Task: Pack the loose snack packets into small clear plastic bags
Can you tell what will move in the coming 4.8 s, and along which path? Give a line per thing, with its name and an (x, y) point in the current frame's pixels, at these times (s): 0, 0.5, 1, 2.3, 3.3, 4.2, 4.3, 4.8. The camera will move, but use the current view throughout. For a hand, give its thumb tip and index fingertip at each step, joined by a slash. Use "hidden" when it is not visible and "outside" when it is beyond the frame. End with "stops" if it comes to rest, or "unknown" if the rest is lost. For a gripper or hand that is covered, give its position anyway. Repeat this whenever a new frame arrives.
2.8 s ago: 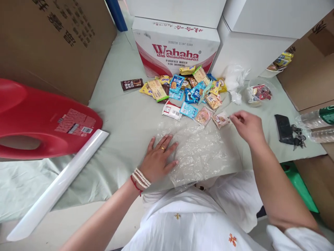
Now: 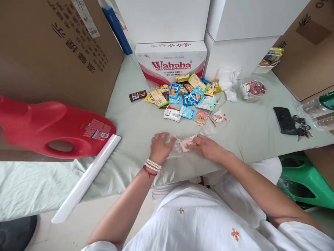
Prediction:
orange snack packet: (188, 144) (192, 143) (189, 142) (258, 87) (253, 86) stops
clear plastic bag: (184, 146) (192, 141) (190, 141) (256, 86) (253, 85) stops
clear plastic bag: hidden hidden hidden hidden (194, 131) (203, 129) (207, 125) (198, 124)
left hand: (168, 136)/(168, 136) (187, 141)/(190, 141) (188, 141)/(185, 141) (201, 143)/(204, 142) (194, 128)/(192, 129) (190, 130)/(188, 127) (188, 127)/(186, 126) (187, 125)/(186, 125)
right hand: (195, 147)/(185, 146) (195, 150)/(187, 146) (197, 142)/(194, 143) (267, 86)/(274, 82) (197, 131)/(199, 131) (213, 122)/(219, 123) (215, 121)/(221, 123) (216, 122)/(222, 124)

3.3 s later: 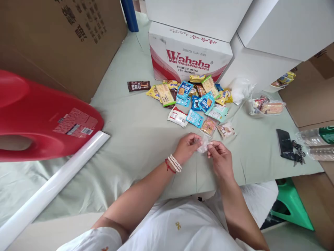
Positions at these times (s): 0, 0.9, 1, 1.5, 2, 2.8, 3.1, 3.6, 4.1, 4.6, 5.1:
clear plastic bag: (204, 144) (216, 145) (221, 141) (212, 139) (219, 139) (208, 142) (214, 143) (203, 143) (201, 142) (200, 138) (205, 141)
left hand: (206, 142)/(201, 141) (201, 143)/(197, 138) (200, 140)/(196, 137) (201, 139)/(197, 136) (203, 144)/(204, 136) (207, 146)/(205, 149) (201, 136)/(198, 142) (189, 128)/(187, 135) (188, 128)/(187, 131) (200, 138)/(191, 138) (197, 136)/(195, 136)
right hand: (208, 146)/(209, 146) (231, 141)/(234, 142) (234, 141)/(237, 142) (235, 142)/(237, 144) (237, 140)/(239, 142) (207, 141)/(207, 143) (219, 141)/(218, 144) (218, 144)/(218, 147) (208, 146)/(210, 143) (208, 145)/(210, 142) (224, 142)/(223, 137)

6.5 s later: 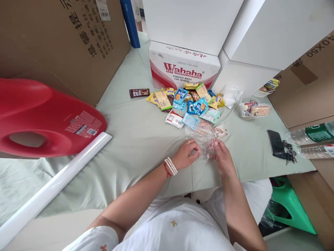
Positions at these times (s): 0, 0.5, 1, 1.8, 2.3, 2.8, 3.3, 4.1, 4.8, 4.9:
clear plastic bag: (204, 142) (203, 142) (205, 145) (194, 165) (191, 163) (186, 162) (191, 156) (181, 161) (188, 164) (187, 163)
red and white snack packet: (175, 120) (175, 120) (175, 120) (175, 120) (175, 120) (175, 120) (175, 120) (175, 120) (192, 146) (190, 154)
left hand: (199, 151)/(198, 154) (204, 160)/(204, 158) (204, 153)/(196, 153) (182, 160)/(178, 145) (163, 142)/(162, 148) (161, 150)/(166, 145) (176, 157)/(176, 141) (171, 161)/(169, 140) stops
right hand: (211, 143)/(210, 142) (208, 146)/(208, 143) (211, 154)/(211, 151) (199, 161)/(198, 149) (213, 150)/(213, 149) (208, 146)/(210, 146) (211, 149)/(209, 141) (182, 157)/(178, 157) (191, 151)/(187, 137) (191, 159)/(186, 148)

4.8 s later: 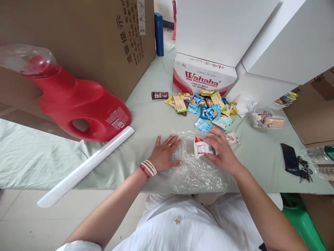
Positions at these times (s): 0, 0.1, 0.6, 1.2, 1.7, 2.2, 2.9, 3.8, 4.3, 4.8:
clear plastic bag: (197, 165) (196, 163) (196, 161) (197, 150) (196, 151) (190, 154) (201, 156) (198, 153) (214, 152) (278, 101)
red and white snack packet: (204, 147) (200, 155) (199, 158) (199, 158) (199, 158) (195, 156) (200, 157) (199, 154) (214, 152) (278, 101)
left hand: (182, 161)/(182, 140) (180, 160)/(181, 140) (179, 190)/(181, 184) (178, 147)/(174, 152) (180, 147)/(178, 128) (173, 152)/(178, 154) (198, 153)/(195, 160) (197, 156)/(196, 155) (207, 172)/(210, 163) (167, 174)/(173, 171)
right hand: (203, 152)/(200, 139) (201, 160)/(197, 149) (220, 187)/(216, 177) (218, 149)/(215, 152) (202, 141)/(200, 138) (202, 165)/(190, 158) (202, 165)/(195, 157) (205, 165)/(199, 158) (226, 158)/(223, 150) (289, 95)/(283, 102)

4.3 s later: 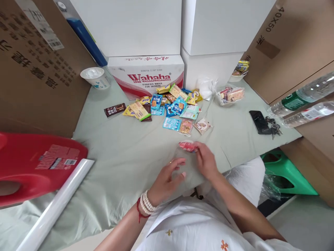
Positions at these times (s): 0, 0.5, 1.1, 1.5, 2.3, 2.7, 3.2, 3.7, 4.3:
clear plastic bag: (188, 146) (233, 74) (226, 87) stops
red and white snack packet: (188, 146) (233, 74) (226, 87) stops
white paper cup: (95, 77) (95, 77) (95, 77) (85, 98) (134, 126) (162, 158) (162, 155) (140, 160) (239, 72)
wad of plastic bags: (93, 73) (93, 73) (93, 73) (82, 94) (131, 125) (163, 159) (164, 162) (189, 145) hidden
left hand: (182, 172)/(185, 161) (146, 191)/(152, 184) (137, 173)/(142, 170) (103, 113)/(100, 108) (132, 141)/(137, 137) (163, 174)/(170, 172) (161, 172)/(164, 169) (156, 171)/(165, 163) (149, 178)/(157, 171)
right hand: (199, 149)/(194, 142) (238, 64)/(237, 72) (211, 113)/(208, 113) (220, 152)/(216, 148) (220, 150)/(216, 147) (176, 158)/(170, 158) (171, 162)/(167, 160) (192, 150)/(199, 139) unknown

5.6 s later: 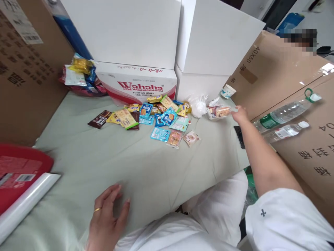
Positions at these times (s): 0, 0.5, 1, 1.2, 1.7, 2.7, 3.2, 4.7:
red bowl of snack packets: (83, 77) (83, 77) (80, 81) (77, 95) (94, 124) stops
left hand: (126, 200)/(121, 186) (99, 124)/(99, 119) (98, 102)/(94, 96) (97, 114)/(98, 109) (135, 155)/(135, 143) (169, 158)/(167, 152) (155, 147)/(154, 145) (151, 146)/(153, 150)
right hand: (232, 109)/(233, 108) (215, 173)/(215, 168) (216, 171)/(215, 168) (216, 170)/(215, 167) (218, 156)/(217, 154) (168, 152)/(173, 153) (173, 156)/(175, 157) (181, 148)/(181, 154)

